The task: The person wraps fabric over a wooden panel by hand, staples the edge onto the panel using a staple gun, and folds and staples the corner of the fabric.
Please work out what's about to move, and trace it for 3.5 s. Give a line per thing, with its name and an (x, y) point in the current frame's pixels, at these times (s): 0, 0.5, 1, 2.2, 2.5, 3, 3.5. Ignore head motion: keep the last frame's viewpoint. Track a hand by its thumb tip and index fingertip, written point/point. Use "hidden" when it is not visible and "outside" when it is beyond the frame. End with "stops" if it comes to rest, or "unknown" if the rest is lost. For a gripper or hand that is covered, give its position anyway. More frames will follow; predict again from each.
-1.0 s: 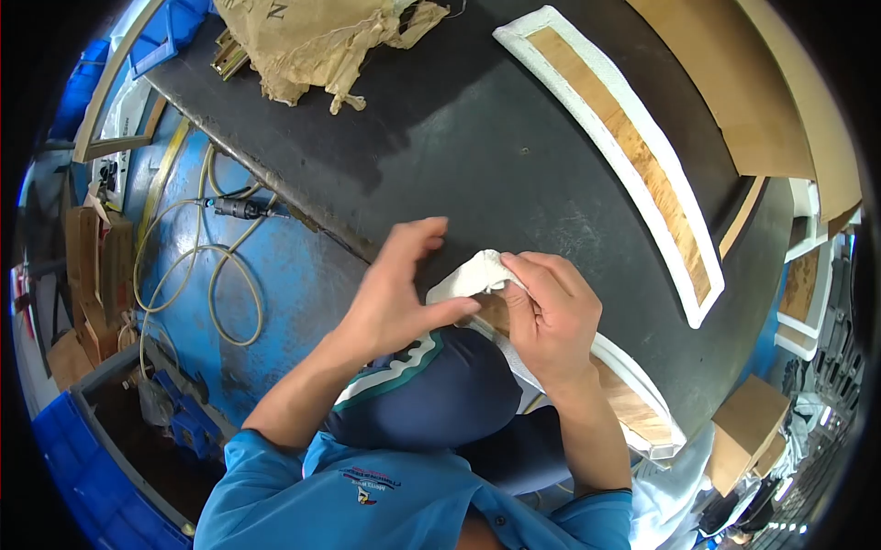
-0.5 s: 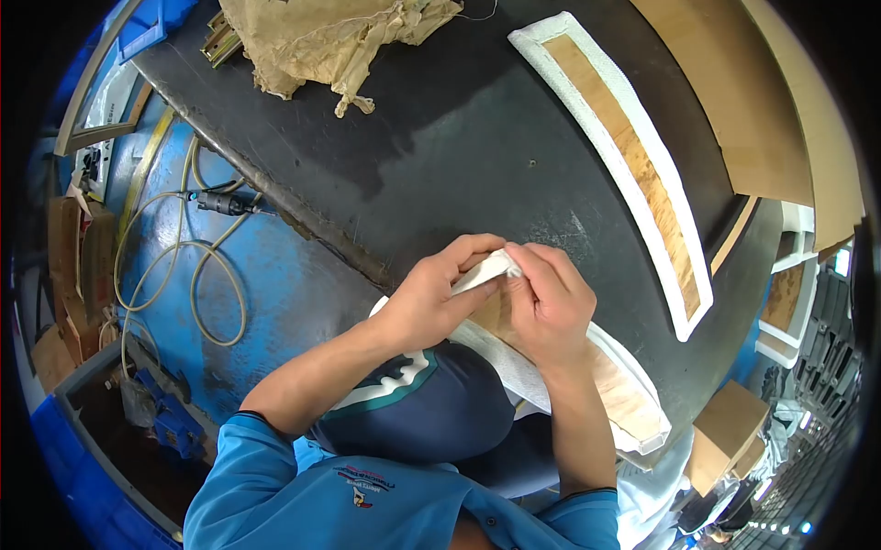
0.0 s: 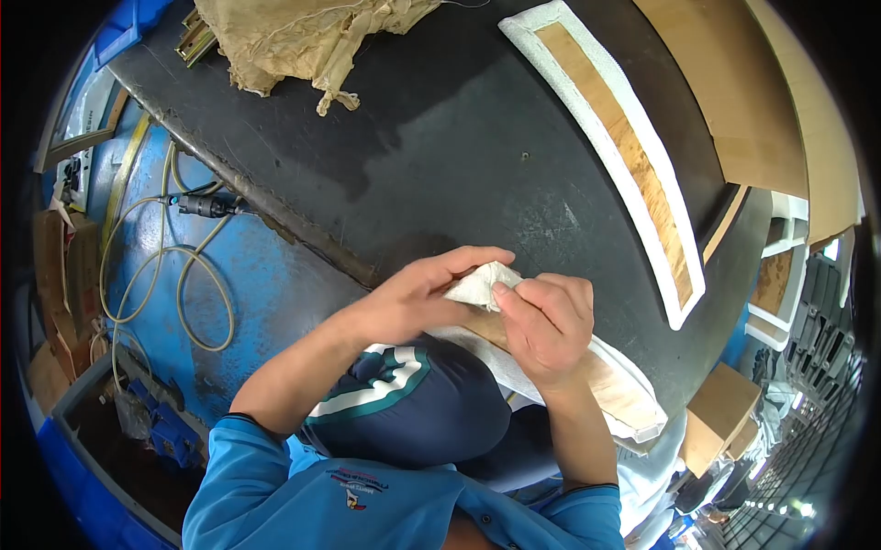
wooden panel wrapped in white fabric: (540, 351) (532, 353) (530, 354) (581, 363) (578, 374) (565, 368) (553, 362)
yellow pneumatic staple gun: hidden hidden hidden hidden (562, 476) (535, 395) (519, 375)
left hand: (481, 306)/(512, 263) (492, 278)/(510, 285) (490, 289)/(504, 275) (485, 280)/(494, 260) (505, 297)/(517, 267) (486, 302)/(511, 265) (480, 307)/(513, 268)
right hand: (501, 300)/(501, 287) (530, 316)/(526, 299) (516, 312)/(514, 303) (479, 436)/(489, 437) (551, 469)/(554, 469) (554, 418)/(556, 353) (548, 403)/(530, 321)

